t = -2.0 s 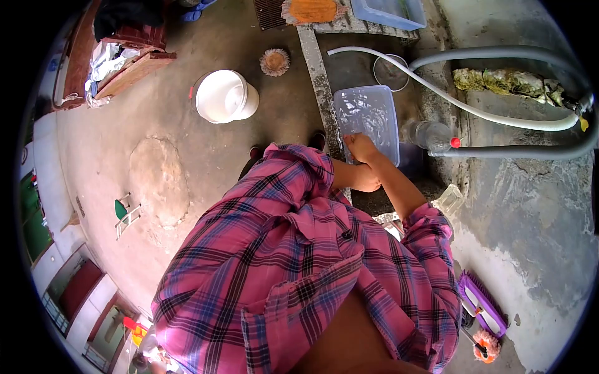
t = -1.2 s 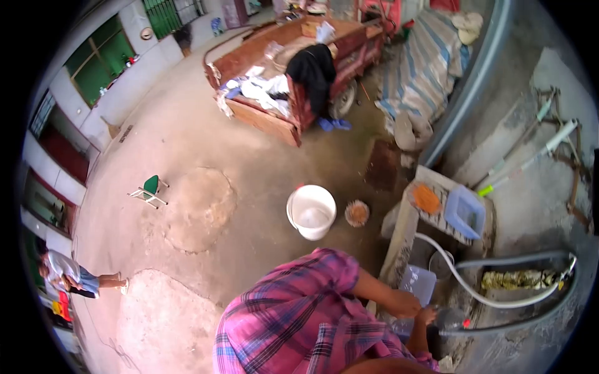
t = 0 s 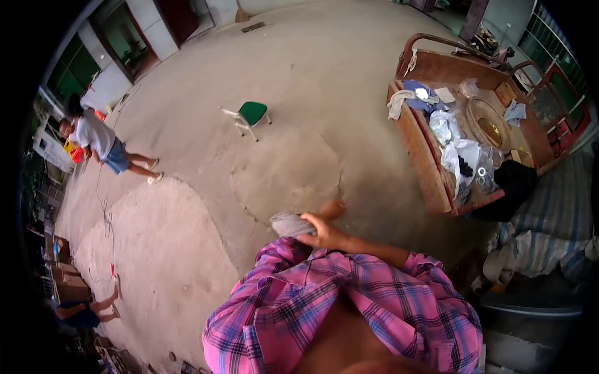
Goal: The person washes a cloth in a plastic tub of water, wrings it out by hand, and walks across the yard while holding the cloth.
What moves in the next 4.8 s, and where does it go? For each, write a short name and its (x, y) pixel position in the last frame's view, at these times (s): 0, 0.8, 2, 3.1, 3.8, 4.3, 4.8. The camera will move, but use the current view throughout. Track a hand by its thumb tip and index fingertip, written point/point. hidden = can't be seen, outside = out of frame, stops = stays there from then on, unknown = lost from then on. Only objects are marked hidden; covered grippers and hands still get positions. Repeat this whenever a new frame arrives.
grey cloth: (291, 225) (320, 82) (334, 48) (341, 44) (339, 43) (339, 42) (323, 41)
left hand: (345, 209)/(342, 204) (309, 77)/(312, 78) (335, 46)/(340, 49) (333, 34)/(335, 37) (327, 40)/(328, 40) (335, 45)/(339, 44) (323, 44)/(330, 46)
right hand: (300, 239)/(300, 217) (337, 77)/(340, 80) (337, 44)/(340, 49) (361, 50)/(362, 52) (348, 44)/(353, 47) (342, 39)/(341, 44) (328, 31)/(326, 38)

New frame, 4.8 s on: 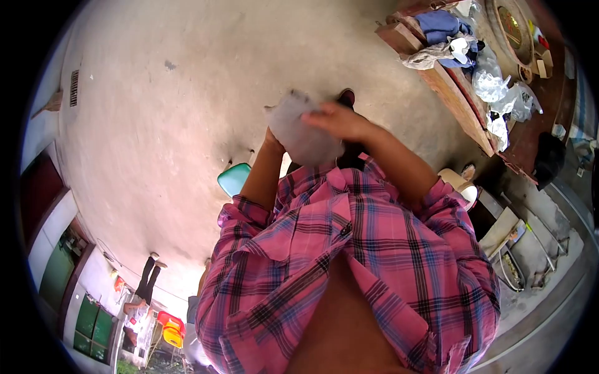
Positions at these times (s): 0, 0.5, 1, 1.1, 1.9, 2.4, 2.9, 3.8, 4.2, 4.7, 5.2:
grey cloth: (303, 131) (346, 108) (332, 111) (333, 106) (318, 28) hidden hidden hidden hidden hidden hidden
left hand: (280, 103)/(300, 97) (309, 100)/(339, 97) (310, 112)/(337, 112) (310, 111)/(338, 112) (372, 35)/(366, 23) outside outside unknown
right hand: (305, 119)/(302, 118) (340, 90)/(325, 84) (334, 108)/(312, 111) (341, 99)/(319, 108) (344, 19)/(338, 7) unknown

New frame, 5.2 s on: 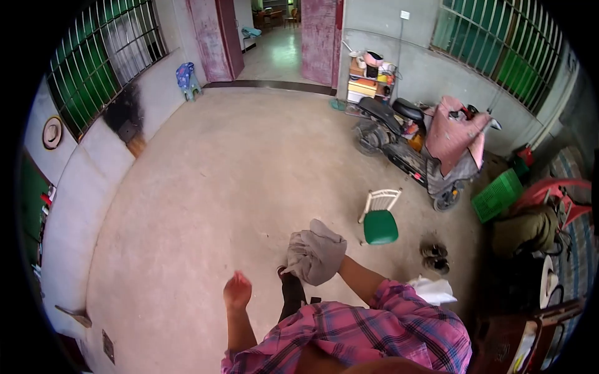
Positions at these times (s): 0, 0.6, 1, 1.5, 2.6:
grey cloth: (314, 253) (330, 150) (300, 98) (283, 71) (265, 44)
left hand: (233, 275)/(235, 272) (241, 118)/(242, 116) (233, 98)/(234, 96) (232, 78)/(232, 78) (238, 56)/(238, 54)
right hand: (312, 239)/(307, 242) (328, 140)/(327, 146) (298, 95)/(293, 95) (281, 70)/(278, 72) (262, 42)/(262, 44)

